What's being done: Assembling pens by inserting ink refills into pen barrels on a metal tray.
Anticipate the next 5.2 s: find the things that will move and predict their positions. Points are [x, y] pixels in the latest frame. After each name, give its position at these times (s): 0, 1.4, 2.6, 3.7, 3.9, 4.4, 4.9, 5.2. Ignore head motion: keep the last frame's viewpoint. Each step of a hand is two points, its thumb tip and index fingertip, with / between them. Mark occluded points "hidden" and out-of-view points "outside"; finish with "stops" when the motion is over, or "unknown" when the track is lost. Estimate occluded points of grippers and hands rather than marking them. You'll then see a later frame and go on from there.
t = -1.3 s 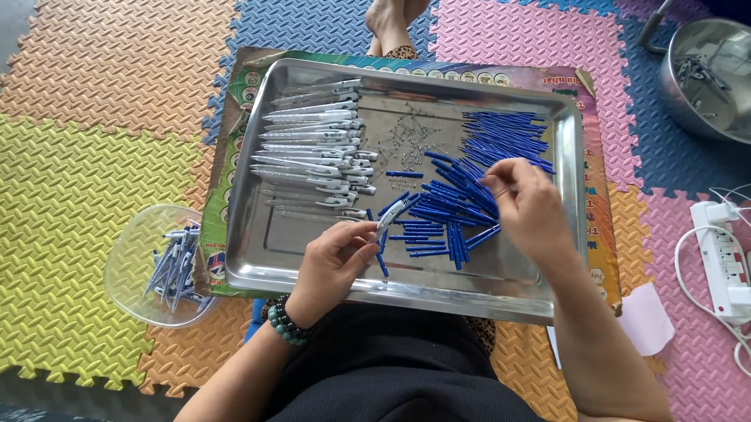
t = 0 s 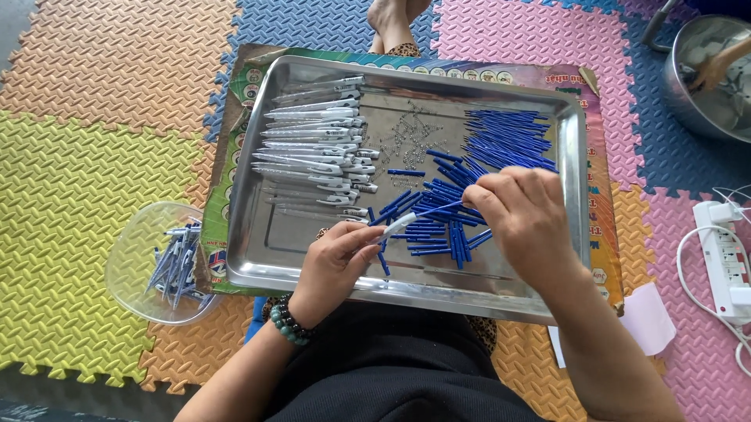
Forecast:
white pen barrel: [387, 231] [371, 217] [384, 229] [387, 231] [388, 231] [390, 230] [387, 229] [170, 192]
short blue pen plunger: hidden [407, 190] [417, 214] hidden hidden hidden hidden hidden
left hand: [378, 248]/[383, 224] [368, 237]/[368, 215] [371, 243]/[378, 224] [372, 243]/[380, 225] [372, 242]/[381, 226] [374, 243]/[383, 228] [368, 242]/[377, 226] [170, 214]/[166, 200]
right hand: [467, 194]/[464, 189] [422, 190]/[415, 183] [428, 213]/[421, 207] [420, 214]/[422, 232] [422, 209]/[424, 236] [421, 204]/[430, 242] [417, 202]/[420, 236] [436, 178]/[432, 176]

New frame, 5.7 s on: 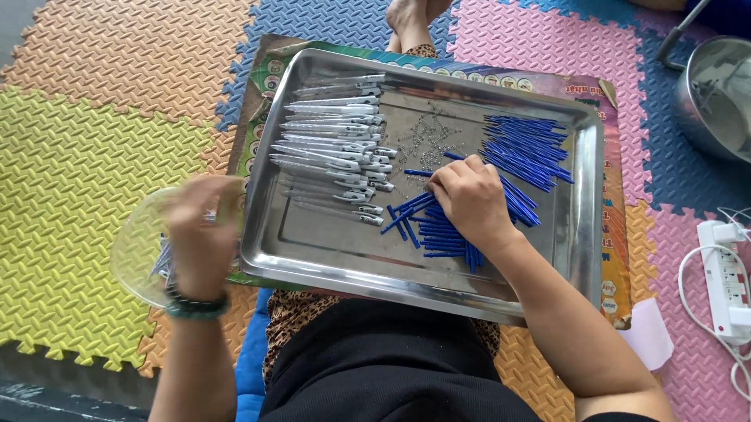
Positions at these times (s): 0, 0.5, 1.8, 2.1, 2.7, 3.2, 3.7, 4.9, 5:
white pen barrel: [339, 212] [358, 219] [393, 216] [382, 214] [375, 210] [376, 215] [369, 210] [383, 221] [384, 222]
thin blue ink refill: hidden hidden hidden [489, 177] [417, 193] hidden hidden hidden hidden
short blue pen plunger: [421, 173] [421, 173] [421, 173] [421, 173] [421, 173] [421, 173] [423, 176] [413, 209] [415, 211]
left hand: [239, 196]/[240, 184] [351, 223]/[360, 214] [391, 237]/[395, 212] [380, 227]/[383, 203] [371, 224]/[375, 202] [377, 228]/[380, 206] [370, 224]/[369, 200] [374, 229]/[383, 217] [376, 230]/[384, 218]
right hand: [431, 182]/[436, 182] [428, 194]/[424, 191] [510, 190]/[512, 189] [481, 175]/[478, 171] [446, 188]/[436, 186] [434, 169]/[424, 155] [436, 175]/[430, 171] [419, 208]/[414, 202] [419, 212]/[413, 207]

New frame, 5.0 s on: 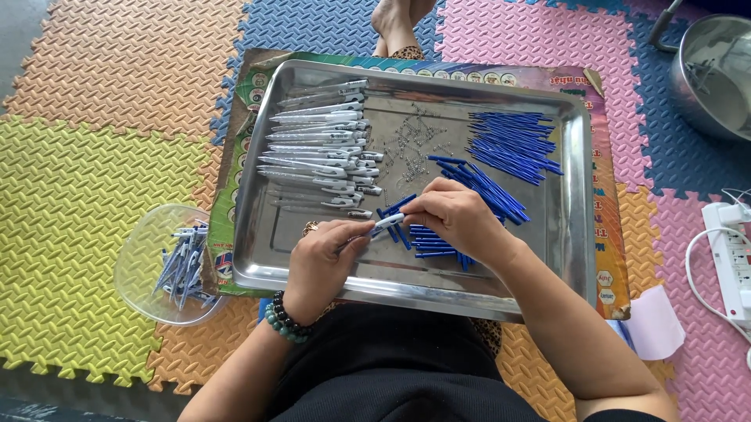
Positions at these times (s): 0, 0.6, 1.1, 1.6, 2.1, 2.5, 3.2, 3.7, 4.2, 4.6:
white pen barrel: [375, 227] [380, 231] [382, 232] [379, 233] [154, 232] hidden hidden hidden hidden hidden
white pen barrel: [327, 209] [327, 209] [327, 209] [327, 209] [327, 209] [327, 209] [356, 209] [364, 212] [377, 215] [375, 220]
left hand: [367, 236]/[375, 223] [371, 242]/[378, 227] [371, 243]/[378, 228] [372, 244]/[378, 230] [149, 244]/[152, 230] [200, 203]/[196, 193] [347, 218]/[355, 211] [357, 221]/[364, 212] [370, 231]/[376, 218] [369, 234]/[373, 220]
right hand: [409, 216]/[404, 210] [405, 216]/[407, 220] [405, 201]/[421, 234] [403, 205]/[411, 233] [400, 202]/[384, 198] [401, 196]/[406, 192] [418, 188]/[413, 182] [411, 192]/[407, 187] [414, 199]/[408, 190] [489, 189]/[491, 183]

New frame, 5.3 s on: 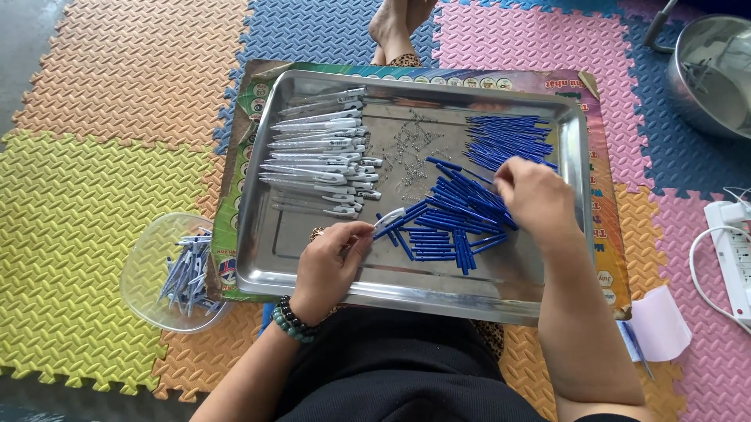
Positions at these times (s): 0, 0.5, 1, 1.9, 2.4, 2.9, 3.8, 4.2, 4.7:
thin blue ink refill: [485, 181] [414, 200] hidden hidden hidden hidden hidden hidden hidden
short blue pen plunger: hidden hidden hidden hidden [402, 210] [411, 198] [412, 213] hidden hidden
right hand: [502, 184]/[502, 182] [436, 193]/[430, 190] [426, 200]/[415, 197] [420, 200]/[416, 197] [409, 210]/[404, 206] [426, 197]/[417, 190] [421, 209]/[415, 203] [420, 215]/[411, 207] [419, 216]/[410, 212]

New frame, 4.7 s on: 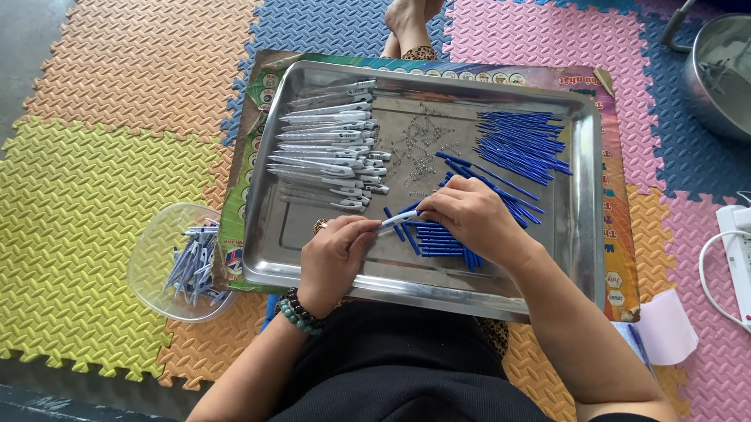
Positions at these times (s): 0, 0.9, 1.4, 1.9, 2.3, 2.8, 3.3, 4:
white pen barrel: [387, 222] [388, 224] [390, 225] [389, 223] [186, 203] hidden hidden hidden
white pen barrel: hidden hidden hidden hidden [319, 205] [319, 205] [331, 210] [372, 213]
left hand: [372, 232]/[381, 223] [374, 235]/[383, 226] [375, 236]/[383, 226] [371, 234]/[381, 225] [182, 218]/[179, 208] [213, 195]/[212, 185] [330, 210]/[331, 204] [369, 218]/[377, 206]
right hand: [425, 212]/[416, 207] [423, 203]/[423, 228] [423, 199]/[427, 235] [420, 195]/[426, 235] [419, 188]/[419, 186] [420, 188]/[424, 187] [428, 193]/[422, 196] [424, 197]/[420, 192]

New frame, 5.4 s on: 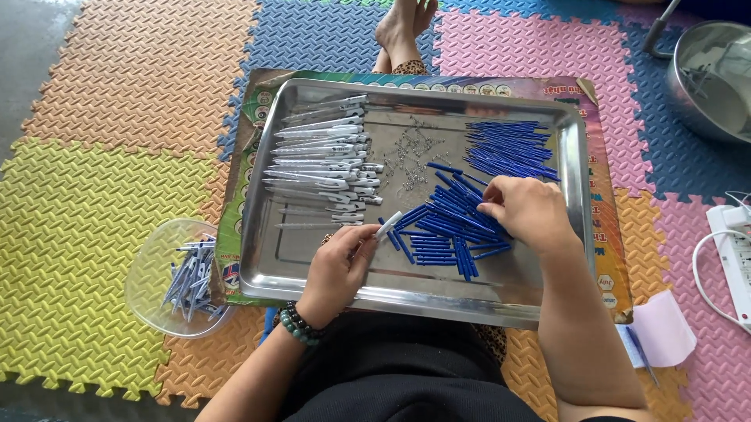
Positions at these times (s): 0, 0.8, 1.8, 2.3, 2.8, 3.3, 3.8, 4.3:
white pen barrel: [378, 234] [375, 230] [380, 228] [375, 228] [364, 221] [373, 226] [380, 232] [382, 233]
thin blue ink refill: [480, 183] [434, 206] hidden hidden hidden hidden hidden hidden
left hand: [374, 243]/[380, 227] [370, 241]/[376, 224] [369, 241]/[379, 223] [365, 238]/[375, 221] [357, 233]/[365, 210] [365, 235]/[372, 217] [369, 241]/[381, 224] [371, 243]/[382, 226]
right hand: [488, 208]/[491, 201] [450, 206]/[443, 204] [408, 211]/[388, 193] [398, 220]/[380, 190] [408, 214]/[401, 205] [416, 206]/[408, 197] [417, 212]/[406, 206] [427, 213]/[419, 202]

